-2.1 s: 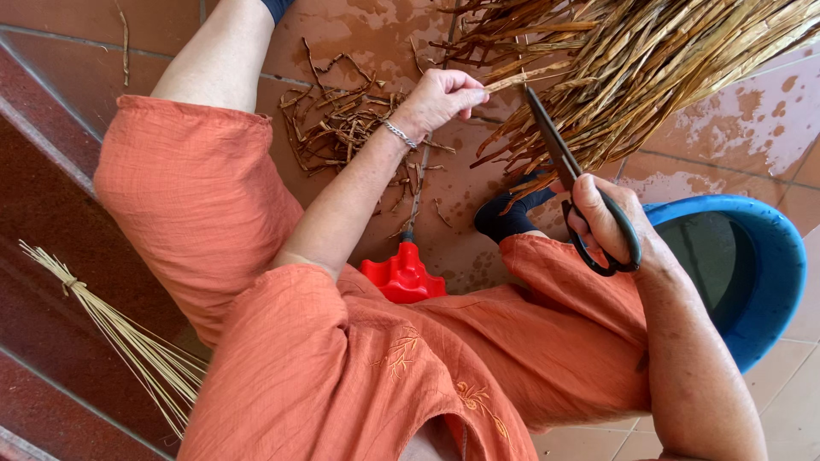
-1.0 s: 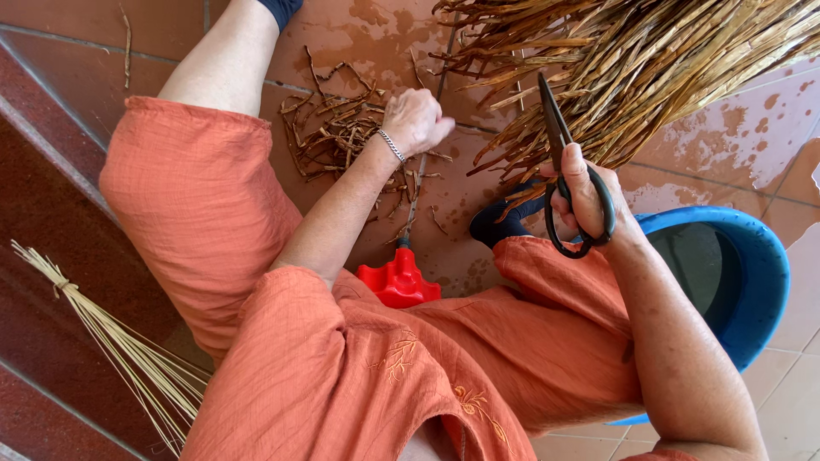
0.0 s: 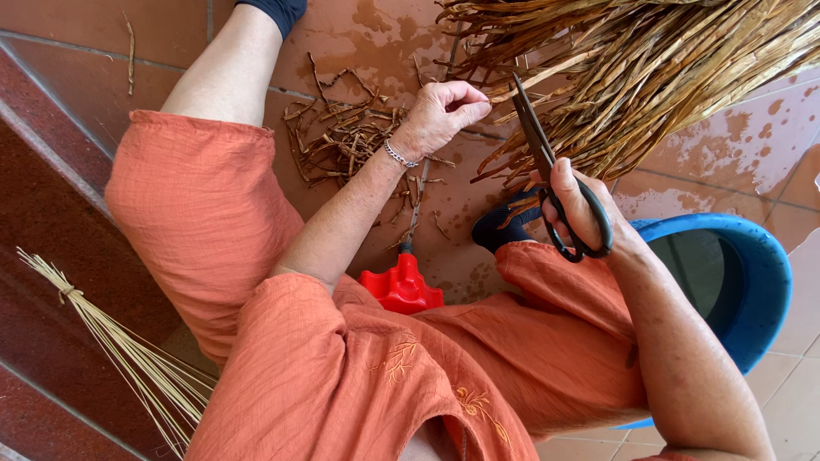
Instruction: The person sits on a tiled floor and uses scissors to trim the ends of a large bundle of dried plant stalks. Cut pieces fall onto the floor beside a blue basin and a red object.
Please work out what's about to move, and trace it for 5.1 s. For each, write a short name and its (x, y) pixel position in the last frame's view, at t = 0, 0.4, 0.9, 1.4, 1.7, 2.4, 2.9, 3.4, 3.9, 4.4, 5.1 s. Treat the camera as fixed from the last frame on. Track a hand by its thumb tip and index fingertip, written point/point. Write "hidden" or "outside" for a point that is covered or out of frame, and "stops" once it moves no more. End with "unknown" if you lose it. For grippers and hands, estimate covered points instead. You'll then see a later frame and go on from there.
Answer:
black scissors: (550, 170) (561, 155) (578, 171) (555, 171) (547, 161) (538, 155) (573, 163) (607, 164) (605, 178) (598, 190) (572, 170)
left hand: (487, 109)/(486, 110) (477, 135)/(478, 129) (498, 54)/(494, 35) (480, 94)/(484, 88) (473, 91)/(472, 91) (446, 132)/(441, 120) (501, 15)/outside (512, 123)/(541, 100) (471, 104)/(466, 108) (531, 126)/(529, 109) (530, 108)/(523, 112)
right hand: (564, 160)/(536, 178) (562, 148)/(540, 173) (582, 153)/(556, 184) (572, 164)/(538, 178) (567, 157)/(533, 169) (544, 154)/(522, 174) (592, 139)/(547, 170) (621, 160)/(579, 171) (619, 163)/(582, 182) (606, 178)/(577, 196) (586, 165)/(550, 179)

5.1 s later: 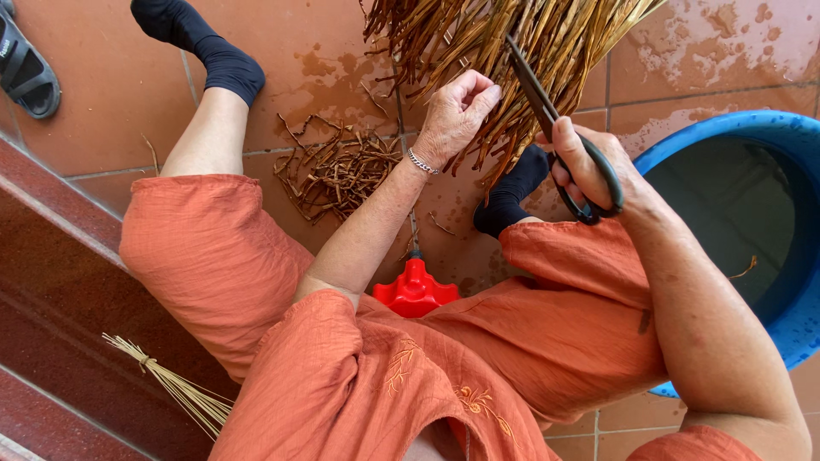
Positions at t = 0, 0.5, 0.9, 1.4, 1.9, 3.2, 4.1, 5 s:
black scissors: (555, 129) (562, 121) (576, 123) (561, 138) (552, 126) (533, 158) (563, 142) (528, 145)
left hand: (497, 88)/(495, 95) (473, 127)/(473, 136) (470, 110)/(464, 111) (477, 90)/(473, 89) (464, 111)/(462, 109) (462, 127)/(464, 126) (450, 119)/(444, 116) (439, 123)/(447, 116)
right hand: (561, 118)/(542, 147) (557, 109)/(544, 143) (572, 107)/(560, 144) (564, 127)/(549, 156) (546, 123)/(539, 149) (532, 151)/(531, 172) (551, 131)/(557, 164) (529, 135)/(527, 166)

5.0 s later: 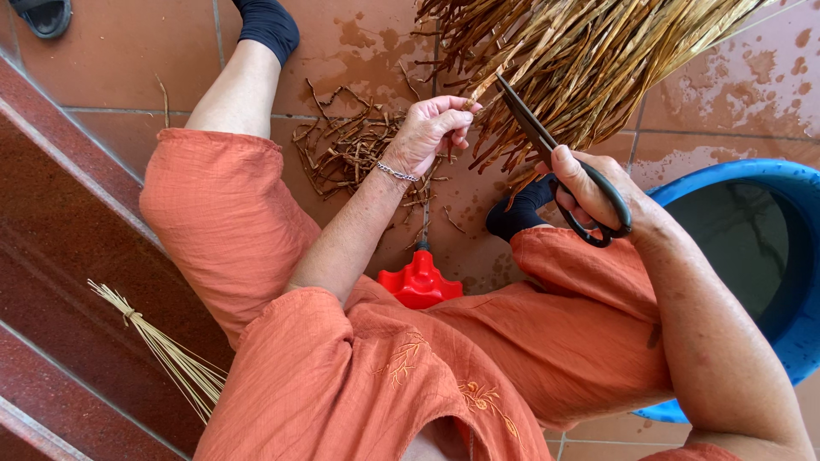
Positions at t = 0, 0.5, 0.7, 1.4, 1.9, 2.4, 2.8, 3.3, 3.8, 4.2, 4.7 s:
black scissors: (555, 156) (554, 151) (577, 137) (544, 169) (570, 162) (558, 156) (553, 153) (549, 150) (586, 144) (582, 133) (563, 137)
dried plant stalk: (493, 76) (486, 61) (494, 59) hidden hidden hidden hidden hidden hidden hidden hidden
dried plant stalk: hidden hidden hidden hidden hidden (523, 55) (536, 62) (529, 73) hidden hidden hidden
left hand: (466, 114)/(476, 107) (471, 116)/(469, 101) (478, 127)/(473, 104) (481, 153)/(487, 147) (449, 104)/(448, 110) (481, 90)/(482, 89) (489, 96)/(490, 98) (500, 107)/(499, 110) (469, 38)/(469, 15) (488, 35)/(483, 30) (473, 68)/(478, 72)
right hand: (560, 149)/(547, 176) (556, 152)/(542, 172) (574, 147)/(556, 163) (539, 165)/(539, 186) (558, 163)/(569, 186) (556, 150)/(556, 185) (538, 154)/(555, 184) (557, 139)/(537, 172) (591, 126)/(570, 158) (593, 127)/(563, 146) (578, 129)/(548, 148)

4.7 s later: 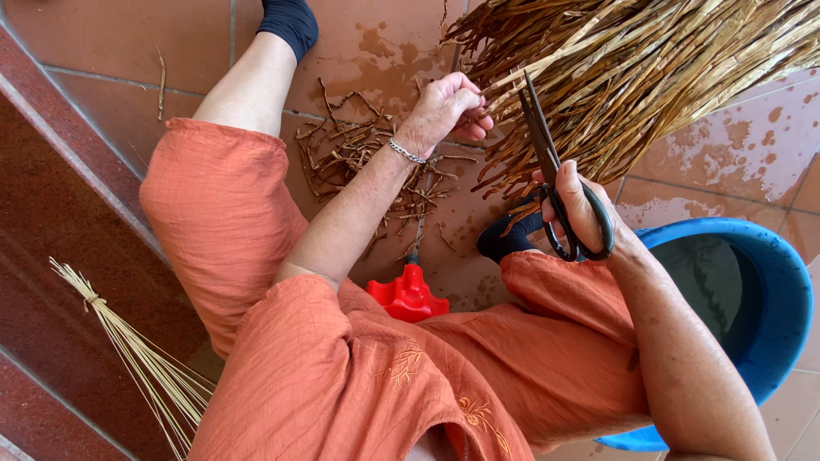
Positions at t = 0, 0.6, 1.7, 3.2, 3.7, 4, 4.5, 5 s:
black scissors: (553, 170) (529, 173) (579, 176) (572, 165) (569, 156) (568, 151) (563, 136) (589, 148)
dried plant stalk: (538, 65) (524, 89) hidden hidden hidden hidden hidden hidden
left hand: (475, 96)/(479, 100) (459, 129)/(462, 129) (487, 52)/(492, 56) (526, 44)/(525, 39) (551, 50)/(538, 50) (538, 53)/(534, 65) (539, 66)/(534, 78) (410, 158)/(411, 152)
right hand: (570, 163)/(537, 179) (536, 164)/(527, 207) (595, 152)/(553, 184) (590, 142)/(548, 174) (584, 142)/(546, 165) (584, 141)/(544, 160) (570, 127)/(543, 155) (599, 129)/(564, 159)

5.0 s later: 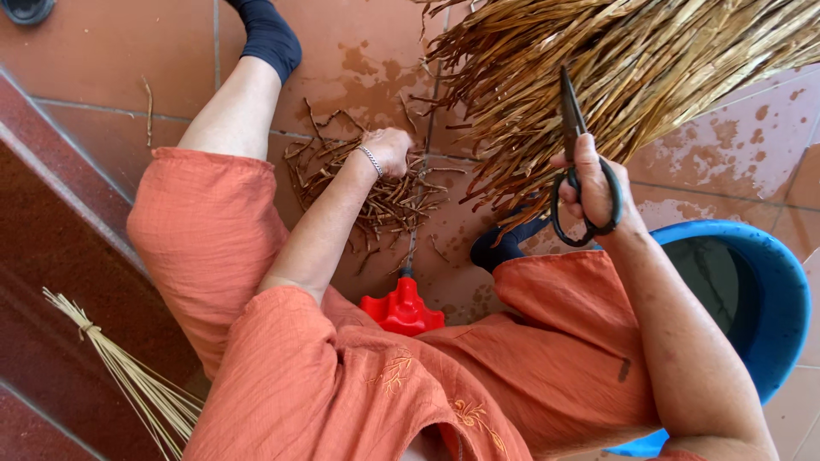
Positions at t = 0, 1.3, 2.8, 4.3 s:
black scissors: (578, 154) (553, 168) (568, 179) (550, 184)
left hand: (403, 168)/(404, 162) (475, 87)/(477, 92) (448, 144)/(449, 135) (445, 125)/(448, 124)
right hand: (586, 134)/(554, 165) (568, 161)/(536, 177) (570, 159)/(550, 191) (551, 178)/(552, 212)

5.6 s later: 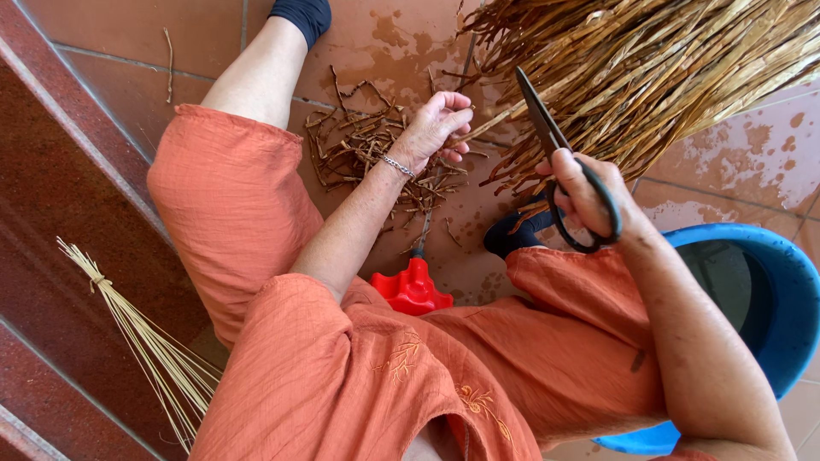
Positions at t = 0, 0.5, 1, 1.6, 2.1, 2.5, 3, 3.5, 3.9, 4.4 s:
black scissors: (562, 158) (534, 193) (518, 185) (576, 184) (582, 193) (572, 170) (578, 173) (579, 173) (578, 171) (585, 181)
left hand: (465, 120)/(464, 105) (440, 131)/(442, 114) (440, 136)/(432, 125) (491, 83)/(493, 88) (520, 100)/(511, 80) (515, 67)/(513, 57) (534, 83)/(541, 79) (529, 87)/(522, 86) (502, 82)/(506, 72) (478, 94)/(496, 85)
right hand: (559, 155)/(545, 175) (544, 186)/(529, 209) (509, 179)/(509, 202) (576, 171)/(565, 204) (572, 178)/(570, 210) (576, 154)/(556, 187) (579, 155)/(562, 189) (579, 155)/(563, 188) (582, 155)/(562, 187) (583, 163)/(571, 198)

